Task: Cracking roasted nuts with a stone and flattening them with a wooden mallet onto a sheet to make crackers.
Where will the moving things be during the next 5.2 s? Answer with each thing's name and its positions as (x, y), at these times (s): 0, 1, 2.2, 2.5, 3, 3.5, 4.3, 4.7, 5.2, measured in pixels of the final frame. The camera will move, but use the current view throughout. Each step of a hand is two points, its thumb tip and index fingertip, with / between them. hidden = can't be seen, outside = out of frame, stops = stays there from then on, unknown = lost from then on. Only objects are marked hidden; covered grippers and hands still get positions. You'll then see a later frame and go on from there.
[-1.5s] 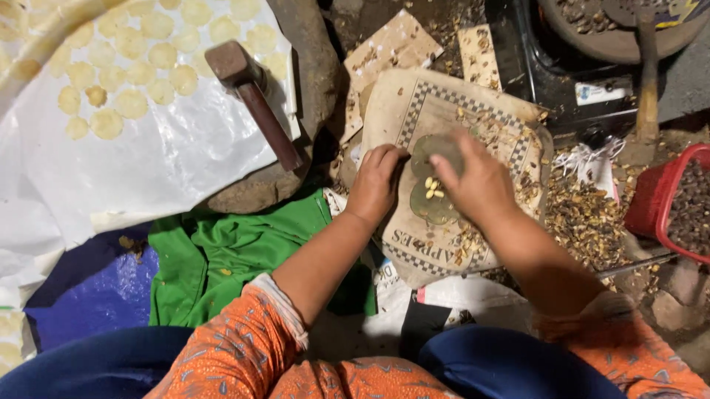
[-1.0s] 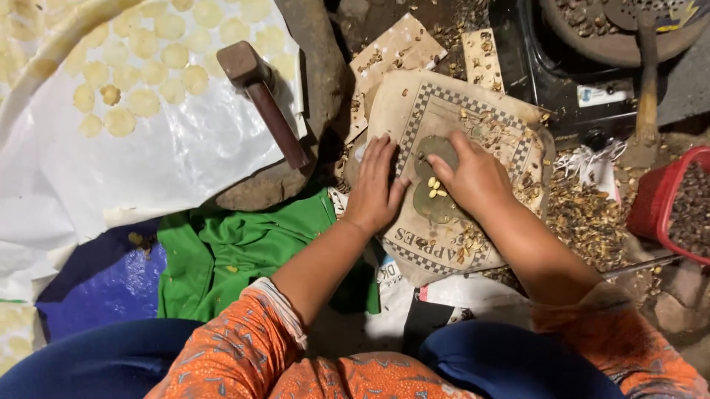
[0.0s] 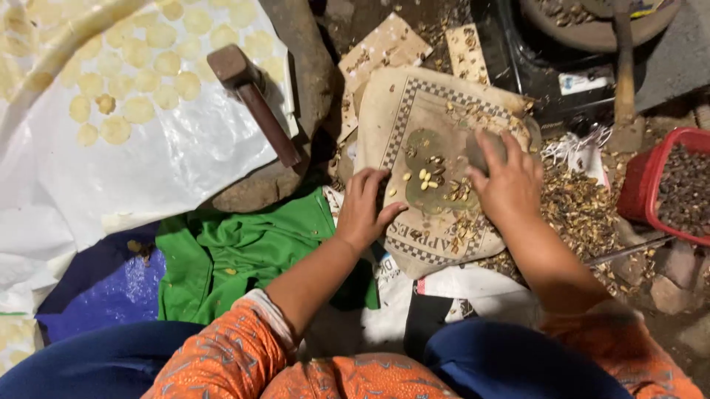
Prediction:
brown mallet: (248, 94) (248, 94) (285, 113) (224, 77) (235, 75) (150, 25) (238, 89) (224, 91) (245, 121)
handful of pale nut kernels: (426, 180) (420, 184) (130, 133) (235, 116) (229, 108) (224, 100) (203, 122) (192, 134) hidden
left hand: (407, 206)/(382, 164) (401, 163)/(415, 163) (184, 125)/(181, 120) (248, 114)/(234, 89) (181, 122)/(174, 112) (241, 105)/(224, 82) (175, 139)/(162, 127) (205, 134)/(195, 128) (199, 138)/(186, 125)
right hand: (469, 165)/(479, 128) (423, 199)/(424, 181) (301, 134)/(318, 119) (254, 100)/(276, 88) (251, 100)/(281, 92) (208, 59)/(211, 40) (258, 103)/(280, 76) (250, 113)/(271, 94) (266, 133)/(283, 107)

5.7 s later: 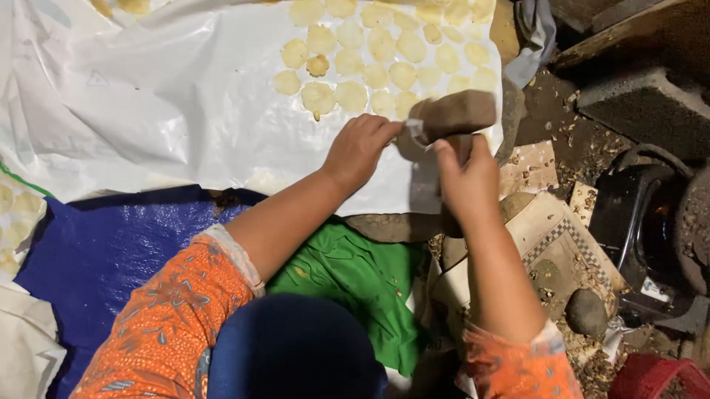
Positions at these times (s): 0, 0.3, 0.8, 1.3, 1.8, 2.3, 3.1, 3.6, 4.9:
brown mallet: (457, 125) (465, 151) (452, 128) (479, 111) (432, 119) (427, 162) (425, 204) (425, 204) (421, 147)
green cloth: (355, 277) (355, 277) (355, 277) (355, 277) (355, 277) (355, 277) (285, 263) (301, 262) (351, 268)
left hand: (388, 144)/(396, 129) (393, 145)/(404, 118) (362, 154)/(370, 142) (377, 145)/(380, 115) (346, 137)/(359, 111) (337, 132)/(345, 109) (240, 222)/(246, 195) (291, 266)/(296, 239) (302, 236)/(313, 236)
right hand: (439, 144)/(458, 145) (440, 177)/(464, 176) (432, 150)/(451, 155) (445, 134)/(457, 138) (420, 137)/(441, 135) (408, 177)/(431, 167) (411, 217)/(436, 204) (412, 219)/(436, 206) (408, 163)/(438, 147)

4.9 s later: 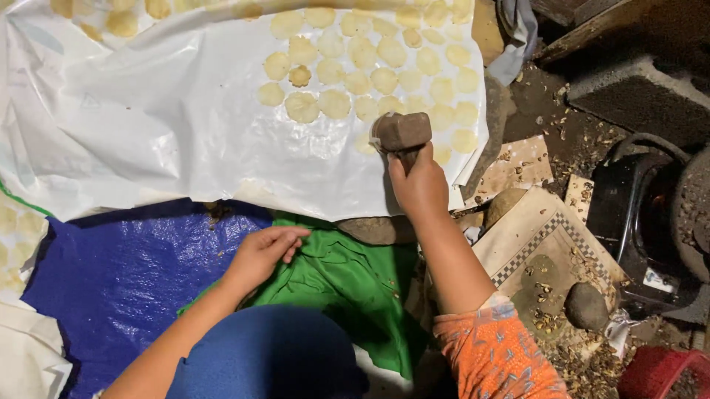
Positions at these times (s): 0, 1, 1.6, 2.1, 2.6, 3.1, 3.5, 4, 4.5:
brown mallet: (404, 141) (439, 141) stops
perforated metal ladle: hidden (709, 274) (663, 249) (690, 249) (692, 255) (651, 242) (645, 248) (657, 255) (657, 255)
left hand: (294, 237)/(306, 237) (357, 251)/(374, 232) (360, 319)/(386, 292) (377, 317)/(397, 275) (375, 316)/(397, 275) (377, 318)/(398, 278) (454, 268)/(480, 266) (509, 331)/(526, 327) (513, 275)/(529, 246)
right hand: (393, 158)/(421, 139) outside (660, 292)/(637, 292) (653, 293)/(670, 286) (650, 295)/(669, 288) (625, 284)/(635, 278) (624, 286)/(620, 276) (641, 303)/(638, 292) (646, 309)/(651, 305)

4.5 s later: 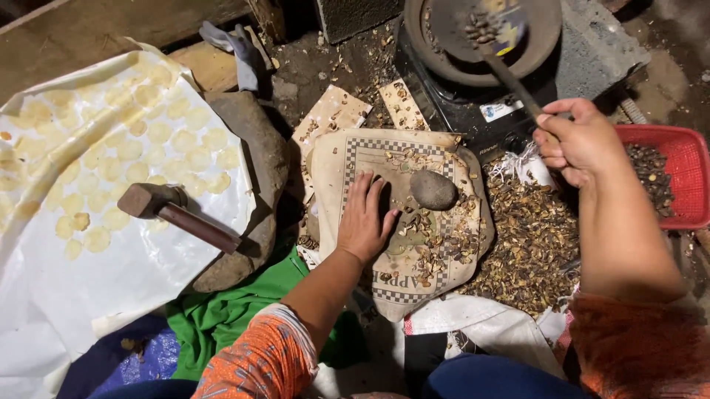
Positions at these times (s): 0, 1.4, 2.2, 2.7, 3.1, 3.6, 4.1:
round grey stone: (433, 190) (433, 190) (433, 190) (433, 190) (433, 190) (410, 188) (396, 187)
perforated metal ladle: (497, 68) (470, 135) (515, 69) (523, 37) (503, 70) stops
scoop of dark roasted nuts: (480, 30) (428, 116) (402, 207) stops
left hand: (396, 210)/(379, 179) (398, 208)/(356, 164) (384, 219)/(378, 200) (380, 209)/(379, 195) (380, 206)/(378, 199) (367, 212)/(362, 197) (371, 207)/(367, 198)
right hand: (542, 118)/(550, 108) (554, 188)/(557, 170) (547, 99)/(556, 86) (538, 98)/(547, 87) (433, 180)/(436, 155) (402, 198)/(410, 170) (390, 194)/(402, 172)

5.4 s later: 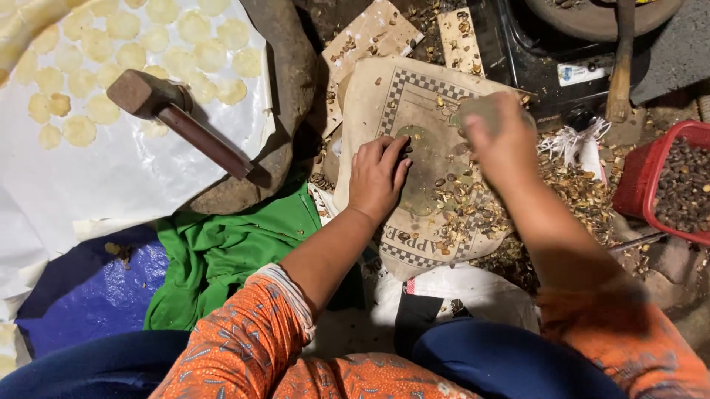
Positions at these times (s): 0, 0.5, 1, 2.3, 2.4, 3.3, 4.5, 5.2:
round grey stone: (480, 116) (470, 144) (445, 155) (435, 167) (440, 159) (427, 158) (435, 145) (426, 135)
left hand: (407, 163)/(404, 137) (424, 165)/(421, 156) (403, 161)/(405, 145) (406, 167)/(403, 158) (408, 170)/(402, 157) (406, 179)/(391, 147) (392, 156)/(392, 140) (387, 158)/(384, 148)
right hand: (472, 117)/(490, 98) (463, 139)/(483, 124) (434, 159)/(452, 132) (423, 172)/(441, 149) (426, 162)/(446, 138) (414, 168)/(427, 128) (421, 148)/(440, 126) (414, 140)/(430, 114)

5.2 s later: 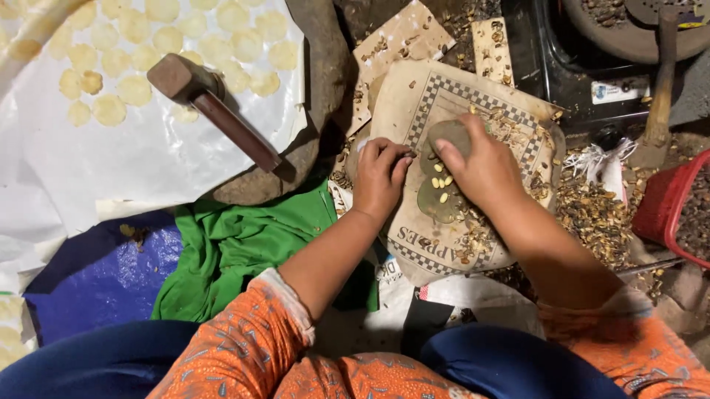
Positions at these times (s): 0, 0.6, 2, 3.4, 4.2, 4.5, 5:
round grey stone: (450, 140) (440, 143) (534, 144) (531, 164) stops
left hand: (410, 159)/(408, 149) (410, 179)/(392, 139) (421, 191)/(389, 138) (411, 181)/(412, 141) (409, 165)/(411, 144) (408, 163)/(410, 153) (408, 172)/(415, 160)
right hand: (440, 144)/(458, 118) (427, 148)/(449, 117) (507, 161)/(533, 134) (484, 131)/(483, 122) (455, 173)/(452, 166) (450, 182)/(449, 170) (441, 182)/(446, 171)

